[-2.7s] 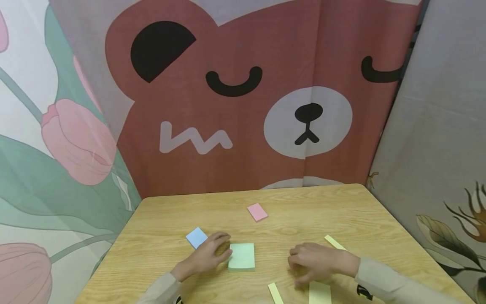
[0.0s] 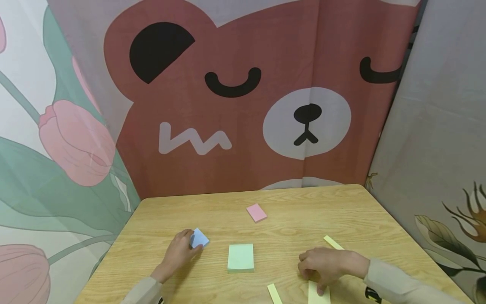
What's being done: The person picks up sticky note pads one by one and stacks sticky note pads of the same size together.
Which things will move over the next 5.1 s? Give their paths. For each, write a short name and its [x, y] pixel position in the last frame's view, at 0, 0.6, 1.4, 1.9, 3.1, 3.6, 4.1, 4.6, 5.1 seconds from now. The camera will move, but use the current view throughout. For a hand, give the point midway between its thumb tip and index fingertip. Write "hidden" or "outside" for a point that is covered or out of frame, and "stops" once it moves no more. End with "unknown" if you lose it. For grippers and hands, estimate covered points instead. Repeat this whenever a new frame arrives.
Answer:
wide yellow rectangular sticky note pad: [320, 296] [320, 296] [319, 295] [320, 295] [315, 293] [317, 293] [315, 291] [307, 284] [307, 281]
right hand: [314, 288] [315, 289] [313, 287] [315, 287] [312, 286] [314, 285] [308, 286] [304, 277] [303, 273]

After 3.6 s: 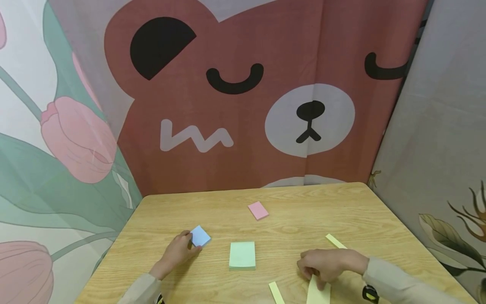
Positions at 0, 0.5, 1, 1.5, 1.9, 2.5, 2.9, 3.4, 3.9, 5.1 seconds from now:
wide yellow rectangular sticky note pad: [319, 292] [316, 290] [309, 283] [309, 280] [307, 281] [307, 279] [305, 277] [302, 273] [295, 265] [283, 255]
right hand: [316, 284] [310, 284] [306, 276] [304, 272] [302, 269] [301, 266] [301, 264] [298, 259] [292, 252] [280, 244]

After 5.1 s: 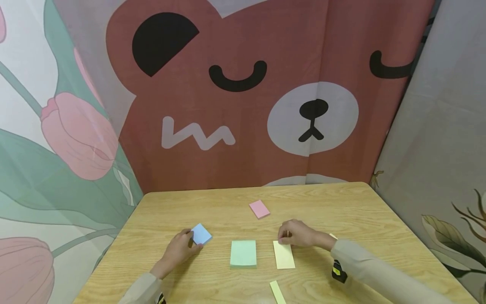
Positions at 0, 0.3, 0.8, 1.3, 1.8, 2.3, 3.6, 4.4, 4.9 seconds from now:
right hand: [281, 243] [280, 243] [282, 243] [286, 249] [290, 254] stops

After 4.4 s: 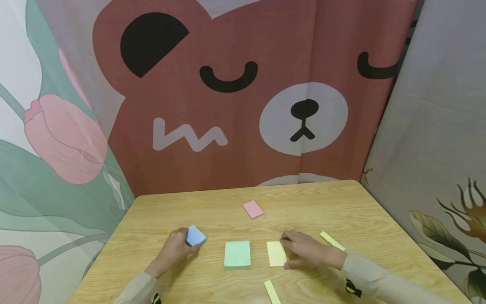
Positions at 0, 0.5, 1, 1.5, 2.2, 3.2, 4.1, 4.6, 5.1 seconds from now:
blue rectangular sticky note pad: [194, 236] [197, 234] [202, 230] [208, 228] [222, 224] [234, 227] [243, 231] stops
left hand: [196, 239] [198, 237] [202, 233] [208, 230] [222, 227] [234, 231] [244, 234] stops

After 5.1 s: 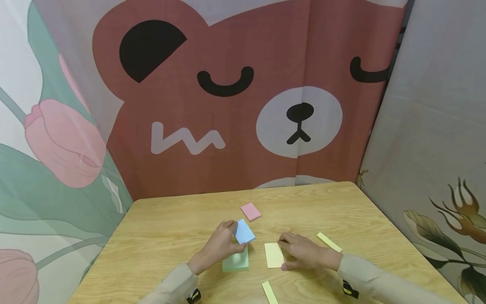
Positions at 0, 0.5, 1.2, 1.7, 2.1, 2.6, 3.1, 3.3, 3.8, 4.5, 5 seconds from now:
blue rectangular sticky note pad: [243, 232] [246, 233] [250, 233] [252, 234] [257, 236] [260, 239] [263, 243] [265, 244] [268, 248] [271, 252] [274, 253]
left hand: [244, 235] [246, 236] [250, 236] [253, 237] [257, 239] [260, 242] [264, 245] [265, 247] [268, 251] [272, 253] [275, 256]

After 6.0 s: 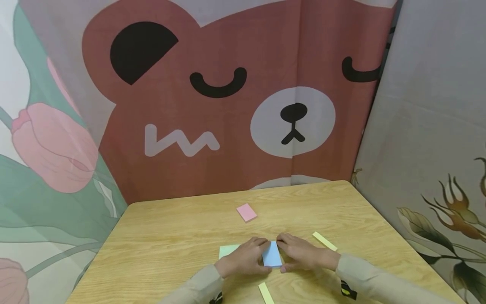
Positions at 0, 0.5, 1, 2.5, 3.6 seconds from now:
right hand: [280, 256] [280, 257] [279, 256] [279, 237] [246, 212]

